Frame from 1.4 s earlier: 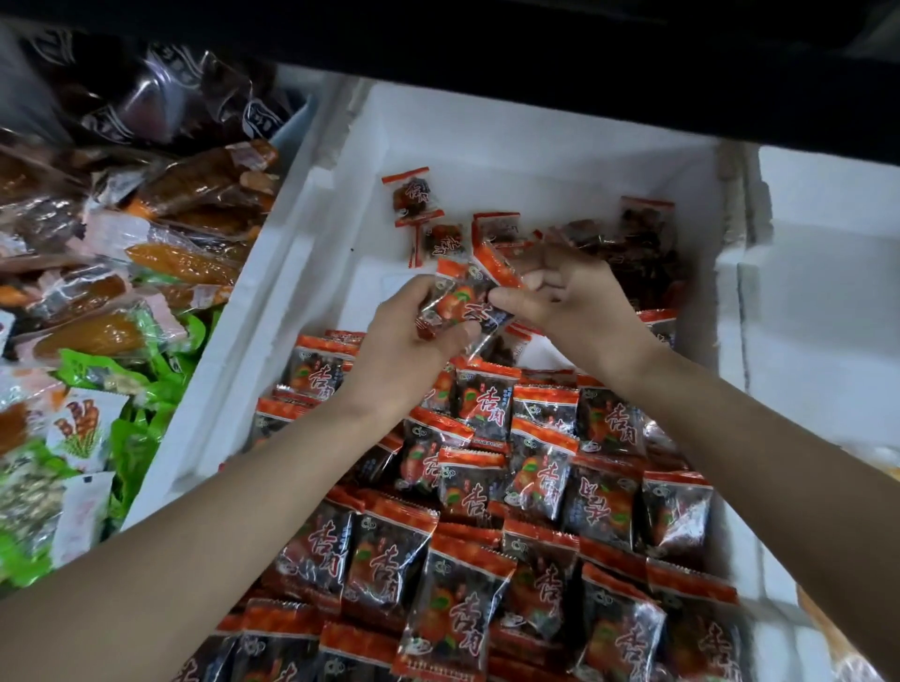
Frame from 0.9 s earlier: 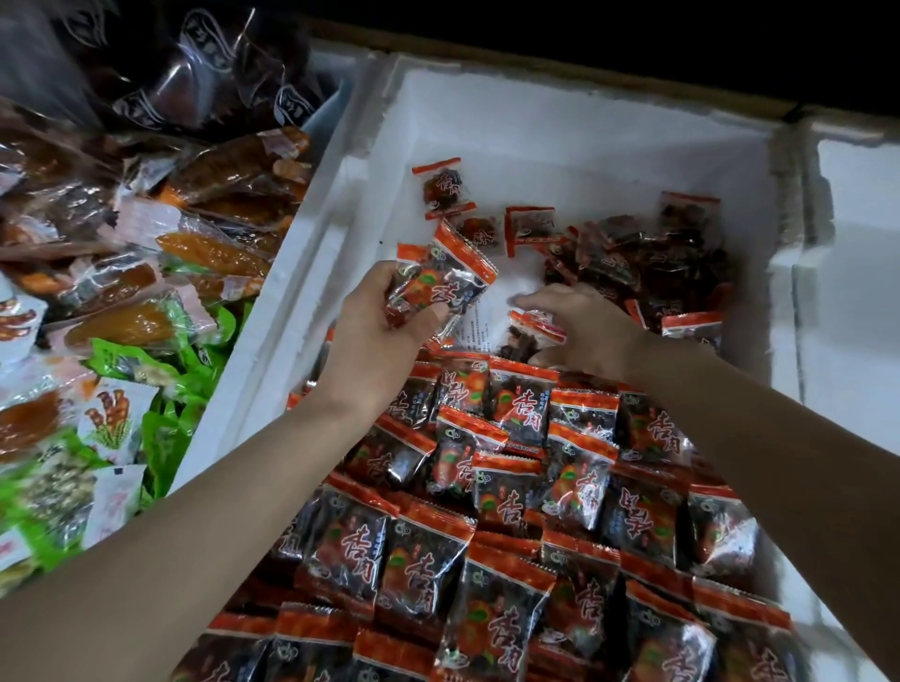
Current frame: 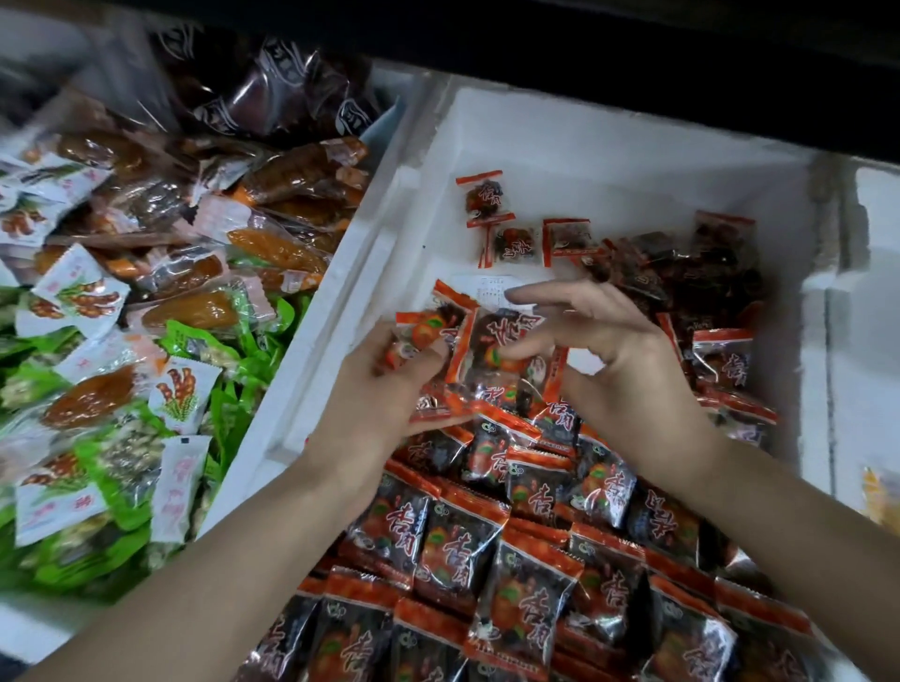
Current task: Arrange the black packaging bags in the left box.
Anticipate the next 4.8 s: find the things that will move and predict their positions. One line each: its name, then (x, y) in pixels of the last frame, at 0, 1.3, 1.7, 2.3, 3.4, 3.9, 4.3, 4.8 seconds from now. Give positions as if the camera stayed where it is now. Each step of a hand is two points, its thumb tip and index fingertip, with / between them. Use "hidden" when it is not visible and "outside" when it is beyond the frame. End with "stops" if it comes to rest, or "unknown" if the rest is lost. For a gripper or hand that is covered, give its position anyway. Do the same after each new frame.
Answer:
black snack packet with red edges: (419, 352) (64, 418) (80, 442) (228, 465) (354, 416) (356, 417) (369, 433) (376, 434)
black snack packet with red edges: (453, 316) (194, 375) (207, 397) (348, 443) (446, 418) (434, 425) (427, 441) (429, 439)
black snack packet with red edges: (503, 359) (329, 472) (307, 519) stops
left hand: (444, 348)/(448, 331) (147, 368)/(136, 341) (160, 389)/(152, 377) (322, 427)/(319, 395) (367, 405)/(382, 377) (357, 423)/(394, 360) (365, 414)/(421, 357) (365, 427)/(410, 387)
right hand: (557, 368)/(496, 349) (319, 470)/(338, 415) (302, 489)/(301, 442) (358, 434)/(358, 429) (434, 435)/(456, 375) (443, 411)/(456, 398) (427, 419)/(426, 393) (430, 414)/(442, 389)

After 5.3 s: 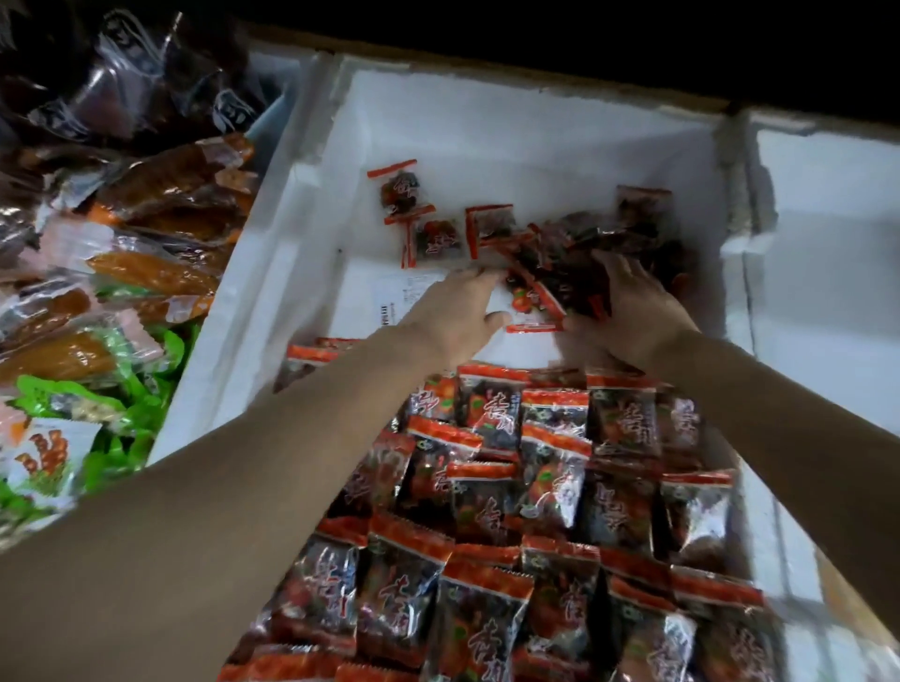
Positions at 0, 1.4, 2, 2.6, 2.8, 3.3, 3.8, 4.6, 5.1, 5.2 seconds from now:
black snack packet with red edges: hidden (450, 316) (471, 383) (461, 469) (454, 475) (435, 473) (440, 476) (438, 482) stops
black snack packet with red edges: hidden (510, 343) (546, 441) (520, 467) (511, 467) (501, 476) (501, 486) stops
black snack packet with red edges: (658, 334) (658, 334) (658, 334) (658, 334) (658, 334) (658, 334) (658, 334) (650, 332) (676, 303) (697, 297)
black snack packet with red edges: hidden hidden (618, 332) (618, 332) (618, 332) (618, 332) (618, 332) (612, 312) (640, 338) (640, 338)
left hand: (509, 312)/(505, 271) (490, 346)/(463, 306) (476, 369)/(479, 362) (448, 440)/(485, 409) (455, 474)/(481, 391) (395, 464)/(457, 408) (463, 495)/(481, 386) (614, 324)/(593, 314) (618, 260)/(607, 256) (606, 247)/(606, 250)
right hand: (566, 316)/(594, 250) (534, 365)/(544, 321) (547, 452)/(536, 397) (499, 462)/(514, 399) (484, 459)/(500, 420) (505, 451)/(506, 425) (498, 455)/(519, 442) (668, 326)/(648, 300) (709, 293)/(707, 277) (726, 287)/(726, 270)

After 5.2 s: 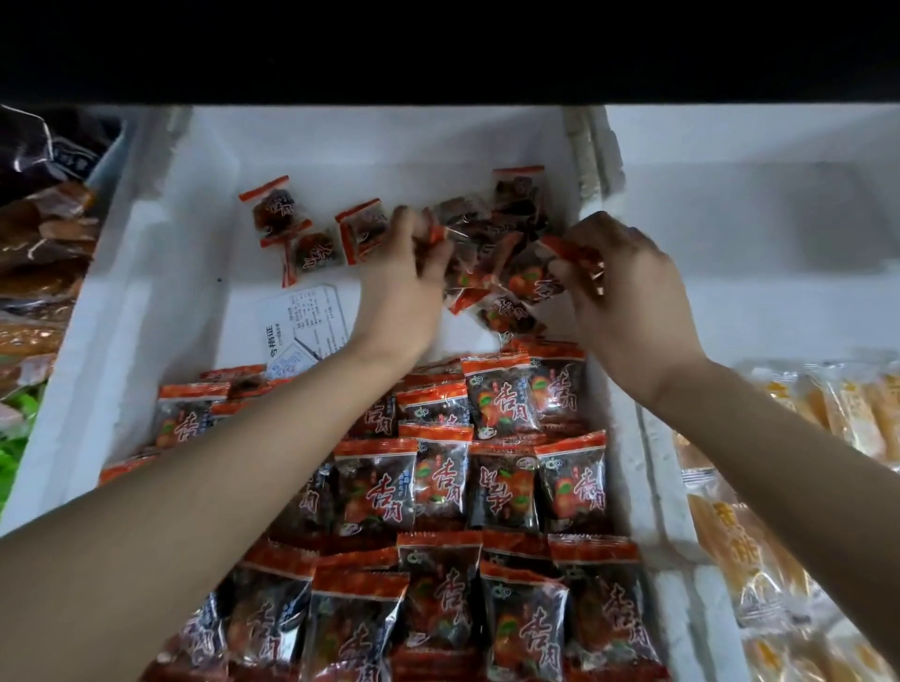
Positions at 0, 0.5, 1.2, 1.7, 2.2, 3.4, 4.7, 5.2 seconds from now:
black snack packet with red edges: (471, 263) (415, 417) (440, 460) (442, 480) stops
black snack packet with red edges: (541, 270) (496, 447) (499, 474) (507, 479) stops
black snack packet with red edges: (506, 315) (506, 315) (506, 315) (506, 315) (496, 305) (561, 388) (563, 412) (563, 412)
black snack packet with red edges: hidden (443, 279) (443, 279) (443, 279) (446, 267) (434, 326) (477, 318) (447, 374)
left hand: (446, 236)/(444, 239) (435, 371)/(435, 380) (468, 467)/(483, 382) (477, 445)/(491, 365) (450, 285)/(438, 222) (448, 297)/(447, 302) (439, 353)/(434, 333) (416, 415)/(411, 362)
right hand: (560, 256)/(561, 239) (490, 402)/(491, 415) (480, 484)/(467, 410) (507, 438)/(495, 375) (485, 323)/(515, 268) (575, 352)/(555, 345) (465, 306)/(463, 306) (441, 345)/(426, 323)

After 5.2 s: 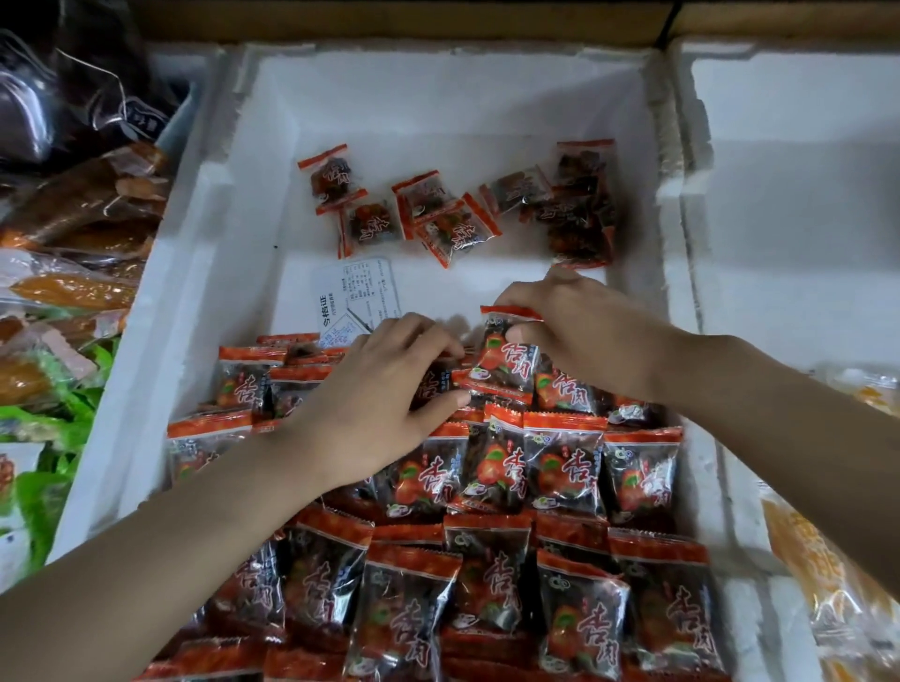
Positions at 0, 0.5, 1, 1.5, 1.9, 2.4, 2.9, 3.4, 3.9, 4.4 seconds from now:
black snack packet with red edges: (506, 354) (494, 371) stops
black snack packet with red edges: (367, 225) (367, 225) (367, 225) (372, 229) (377, 254) (284, 250) (182, 360) (99, 356) (57, 353) (95, 363)
black snack packet with red edges: (456, 231) (456, 231) (456, 231) (445, 274) (443, 282) (411, 255) (257, 341) (188, 420) (237, 331) (247, 367)
left hand: (476, 394)/(470, 339) (473, 442)/(451, 417) (403, 279)/(403, 246) (353, 242)/(353, 226) (386, 273)/(354, 234) (302, 251)/(273, 239) (254, 393)/(217, 323) (153, 398)/(76, 357) (46, 359)/(33, 355) (74, 381)/(25, 387)
right hand: (502, 323)/(485, 300) (484, 340)/(473, 336) (473, 264)/(465, 199) (431, 279)/(434, 243) (427, 295)/(456, 211) (376, 267)/(406, 253) (253, 398)/(277, 351) (153, 454)/(181, 434) (202, 361)/(225, 327) (224, 367)/(235, 343)

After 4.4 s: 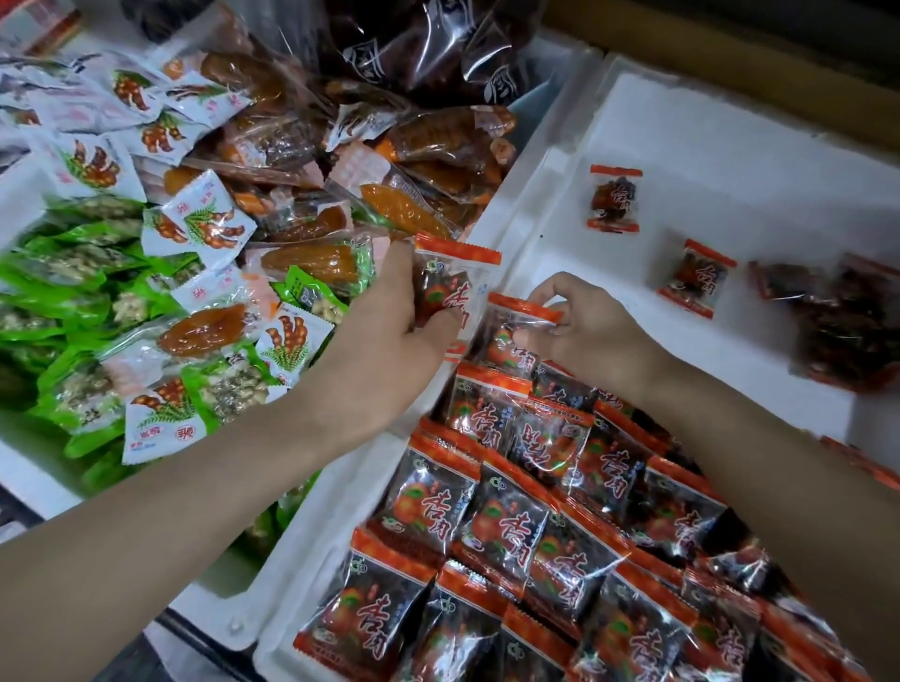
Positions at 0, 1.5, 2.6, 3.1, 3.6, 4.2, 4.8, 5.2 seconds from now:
black snack packet with red edges: (450, 288) (560, 377) stops
black snack packet with red edges: (515, 337) (577, 354) (614, 394) stops
black snack packet with red edges: (613, 198) (613, 198) (613, 198) (613, 198) (607, 179) (611, 224) (628, 291) (644, 343)
black snack packet with red edges: (697, 277) (697, 277) (697, 277) (697, 277) (697, 277) (668, 272) (696, 345) (673, 412)
left hand: (455, 301)/(444, 294) (551, 432)/(544, 399) (631, 247)/(635, 209) (581, 270)/(588, 228) (600, 219)/(567, 200) (628, 221)/(607, 217) (648, 285)/(646, 268) (658, 345)/(662, 319)
right hand: (511, 332)/(526, 315) (575, 338)/(568, 318) (653, 305)/(671, 248) (622, 215)/(652, 180) (608, 173)/(606, 191) (639, 278)/(689, 233) (712, 317)/(713, 324) (694, 379)/(680, 372)

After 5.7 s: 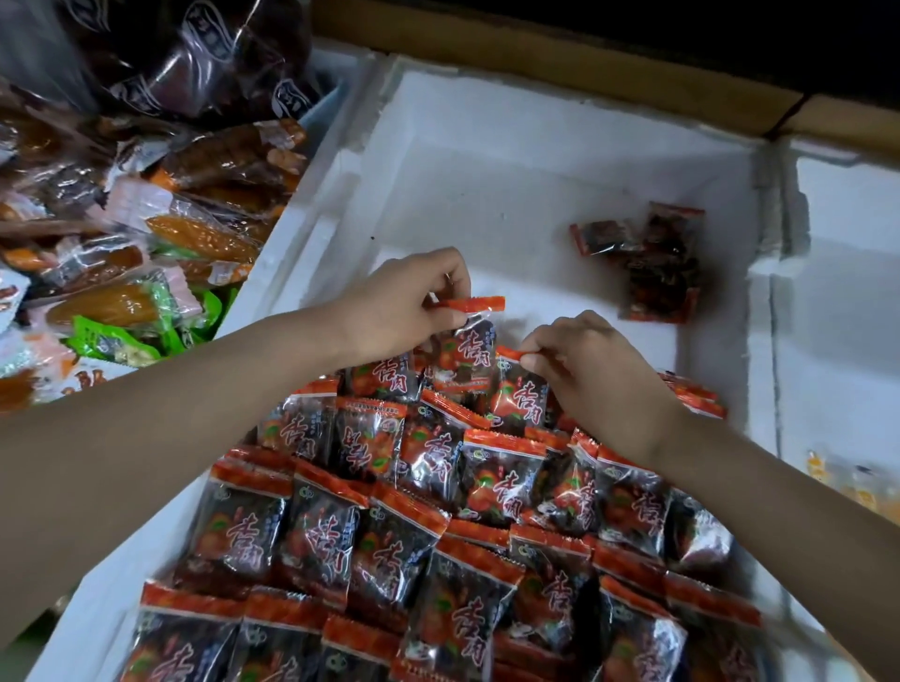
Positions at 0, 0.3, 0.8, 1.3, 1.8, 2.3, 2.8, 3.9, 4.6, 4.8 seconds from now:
black snack packet with red edges: (464, 345) (457, 357) (459, 373) (457, 378) stops
black snack packet with red edges: (603, 238) (603, 238) (603, 238) (603, 238) (603, 238) (607, 259) (565, 289) (506, 244) (497, 236) (493, 240)
black snack packet with red edges: (658, 295) (658, 295) (658, 295) (658, 295) (658, 295) (644, 295) (623, 321) (600, 337) stops
black snack packet with red edges: (672, 231) (672, 231) (672, 231) (672, 231) (672, 231) (672, 231) (672, 231) (672, 231) (585, 267) (595, 263)
left hand: (463, 319)/(468, 309) (454, 320)/(498, 319) (496, 362)/(517, 309) (505, 396)/(530, 319) (582, 329)/(587, 279) (596, 303)/(618, 222) (551, 309)/(567, 261) (553, 275)/(530, 240) (540, 259)/(509, 219) (541, 263)/(507, 221)
right hand: (525, 351)/(514, 357) (530, 342)/(512, 349) (582, 378)/(571, 331) (585, 376)/(580, 373) (649, 332)/(675, 277) (640, 301)/(672, 253) (620, 318)/(635, 287) (619, 301)/(614, 257) (594, 260)/(606, 239) (558, 281)/(596, 245)

